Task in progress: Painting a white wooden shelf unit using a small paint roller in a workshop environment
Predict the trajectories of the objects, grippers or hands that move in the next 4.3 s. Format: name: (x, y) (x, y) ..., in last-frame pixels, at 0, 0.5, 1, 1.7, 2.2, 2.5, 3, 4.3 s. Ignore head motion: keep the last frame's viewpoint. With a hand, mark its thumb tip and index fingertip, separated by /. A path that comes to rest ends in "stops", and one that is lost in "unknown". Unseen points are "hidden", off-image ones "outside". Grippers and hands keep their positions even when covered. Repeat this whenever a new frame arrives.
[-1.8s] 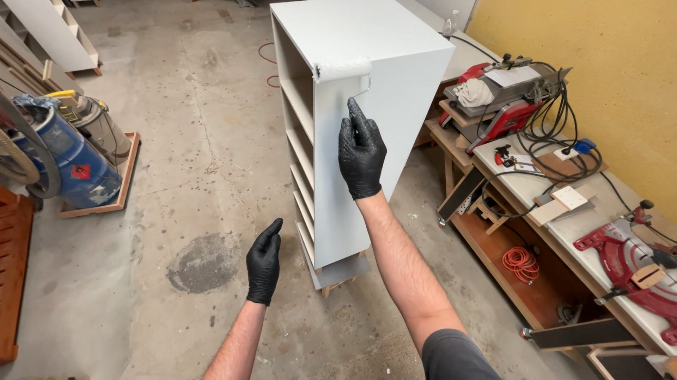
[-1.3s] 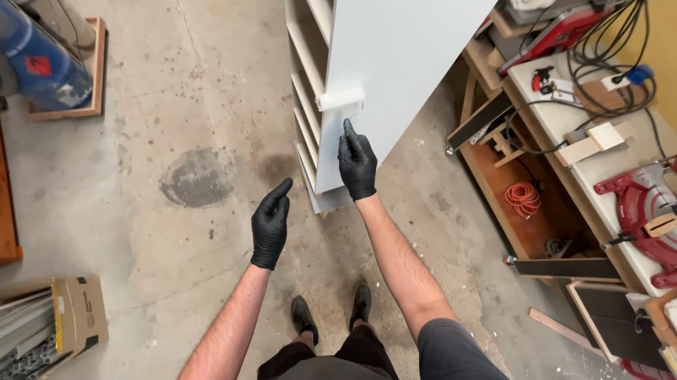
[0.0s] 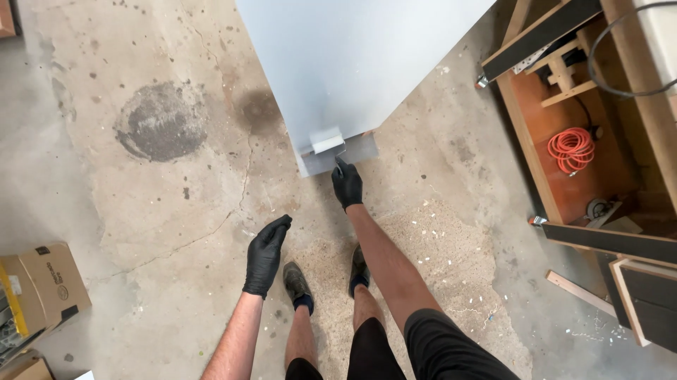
small white paint roller: (328, 142) (343, 98) outside hidden (354, 58) (337, 112) (330, 142) (397, 33)
left hand: (284, 227)/(285, 216) (263, 177)/(265, 154) (210, 97)/(226, 58) (198, 68)/(227, 29) (207, 51)/(237, 21) (206, 56)/(232, 21) (192, 65)/(230, 31) (218, 63)/(236, 30)
right hand: (336, 168)/(336, 156) (356, 148)/(360, 127) (410, 64)/(435, 5) unknown

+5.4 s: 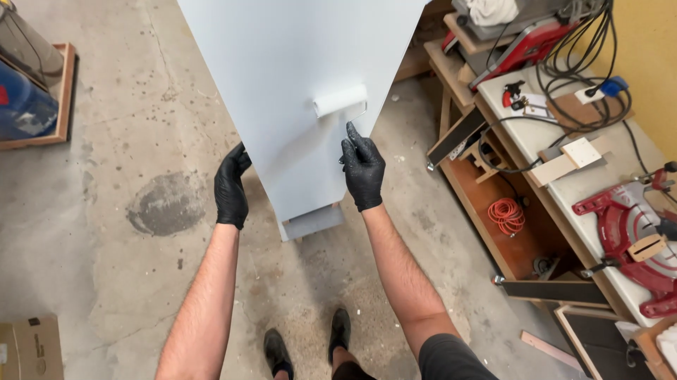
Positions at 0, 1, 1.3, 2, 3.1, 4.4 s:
small white paint roller: (341, 101) (321, 209) (329, 207) (346, 164) outside (336, 205)
left hand: (229, 159)/(241, 142) (209, 171)/(222, 156) (210, 168)/(224, 155) (231, 152)/(246, 141) (232, 157)/(244, 144) (214, 173)/(221, 156)
right hand: (347, 140)/(353, 126) (327, 227)/(326, 219) (336, 224)/(336, 217) (350, 189)/(353, 180) (412, 30)/(419, 9) (343, 221)/(342, 214)

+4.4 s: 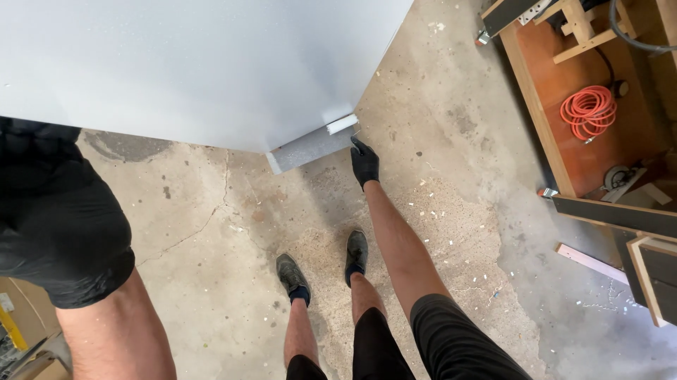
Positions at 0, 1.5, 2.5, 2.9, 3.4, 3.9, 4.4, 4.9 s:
small white paint roller: (342, 125) outside hidden (390, 28) (346, 111) (335, 125) (343, 91) outside
left hand: outside (14, 123)/(41, 72) (33, 126)/(61, 81) outside/(36, 71) outside/(30, 90) outside/(47, 101) (9, 102)/(36, 58) (2, 109)/(42, 54)
right hand: (354, 149)/(352, 138) (506, 0)/outside unknown

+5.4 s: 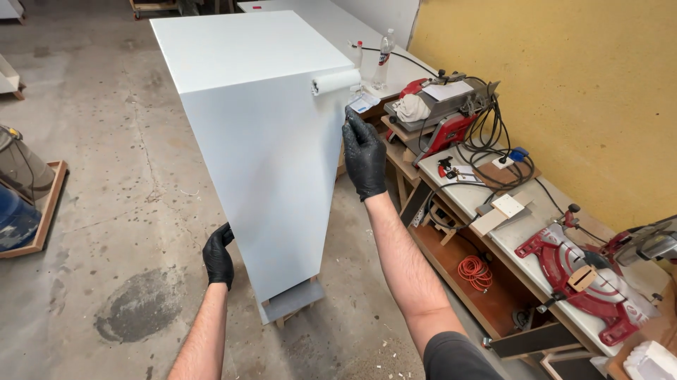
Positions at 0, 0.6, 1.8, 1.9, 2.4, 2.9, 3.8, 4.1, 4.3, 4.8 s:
small white paint roller: (336, 81) (316, 127) (298, 285) (296, 283) (299, 254) (307, 197) (296, 76) (294, 148) (294, 193) (289, 263)
right hand: (348, 121)/(350, 108) (325, 164)/(328, 149) (305, 298)/(304, 293) (304, 297)/(302, 292) (308, 274)/(308, 265) (315, 224)/(317, 212) (304, 126)/(309, 110) (303, 182)/(307, 167) (302, 221)/(305, 209) (296, 283)/(296, 275)

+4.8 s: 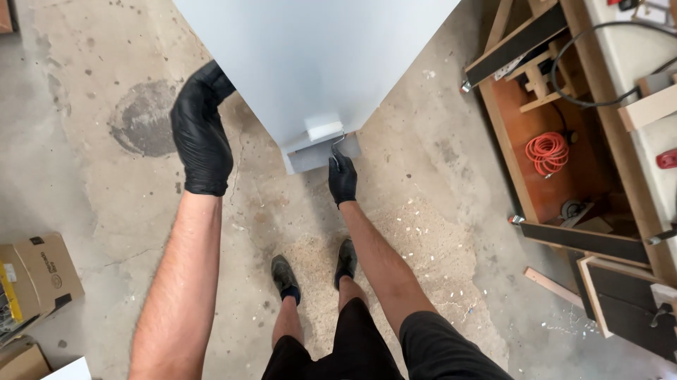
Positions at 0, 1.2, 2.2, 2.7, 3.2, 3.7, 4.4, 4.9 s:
small white paint roller: (325, 130) (329, 107) hidden outside (314, 110) (311, 141) (305, 135) (298, 77)
left hand: (198, 86)/(220, 64) (205, 70)/(231, 52) (221, 73)/(237, 53) (219, 79)/(238, 59) (205, 71)/(231, 52) (199, 68)/(229, 50) (208, 56)/(237, 42) (209, 57)/(235, 43)
right hand: (331, 159)/(333, 147) (340, 146)/(341, 131) unknown

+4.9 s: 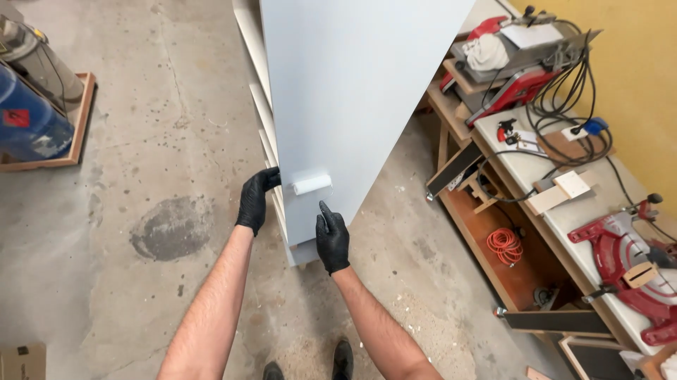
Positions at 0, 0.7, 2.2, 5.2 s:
small white paint roller: (312, 184) (325, 9) (295, 237) (176, 97)
left hand: (265, 173)/(278, 166) (267, 176)/(277, 169) (236, 306)/(246, 295) (203, 118)/(212, 130)
right hand: (320, 215)/(321, 201) (332, 89)/(341, 60) (300, 255)/(301, 248) (160, 120)/(175, 120)

